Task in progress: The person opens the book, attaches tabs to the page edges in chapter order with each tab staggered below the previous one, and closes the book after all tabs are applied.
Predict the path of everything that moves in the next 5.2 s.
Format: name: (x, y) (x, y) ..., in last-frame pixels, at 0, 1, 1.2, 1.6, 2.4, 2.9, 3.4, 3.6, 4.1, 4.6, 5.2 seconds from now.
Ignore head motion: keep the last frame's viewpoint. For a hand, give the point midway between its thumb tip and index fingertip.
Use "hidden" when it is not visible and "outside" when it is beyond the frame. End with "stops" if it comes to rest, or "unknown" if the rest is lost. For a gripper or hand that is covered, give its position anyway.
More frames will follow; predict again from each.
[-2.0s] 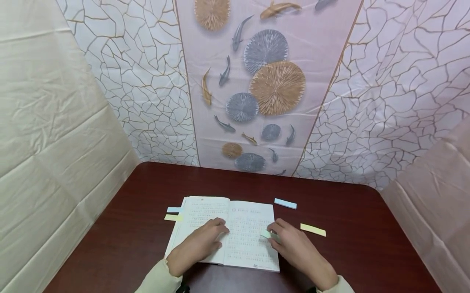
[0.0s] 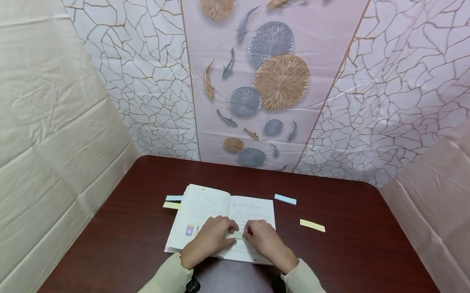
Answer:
green sticky tab pad: (239, 235) (247, 237) (247, 237) (247, 237) (247, 237) (247, 237) (246, 237) (242, 237) (245, 237) (251, 236) (293, 214)
right hand: (250, 234) (285, 234) (285, 233) (281, 233) (282, 231) (281, 230) (261, 225) (251, 235) (251, 238) (258, 236) (298, 216)

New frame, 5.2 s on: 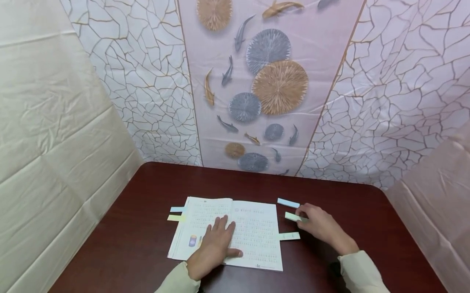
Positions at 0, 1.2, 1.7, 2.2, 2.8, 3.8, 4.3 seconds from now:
illustrated paperback book: (227, 232) (227, 232) (227, 232) (227, 232) (227, 232) (228, 230) (240, 231)
green sticky tab pad: (296, 218) (309, 246) hidden hidden (318, 250) stops
left hand: (242, 237) (248, 248) (249, 252) (249, 252) (234, 248) (188, 234) (223, 227)
right hand: (300, 220) (307, 234) (271, 211) (268, 210) (267, 217) (271, 224) (272, 219)

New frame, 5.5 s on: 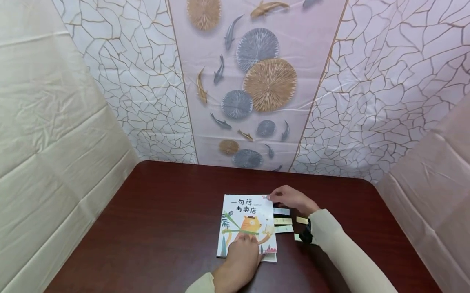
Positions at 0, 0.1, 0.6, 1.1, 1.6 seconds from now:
left hand: (262, 249) (262, 251) (251, 240) (248, 238) (247, 236)
right hand: (272, 198) (272, 201) (271, 201) (257, 240) (257, 240)

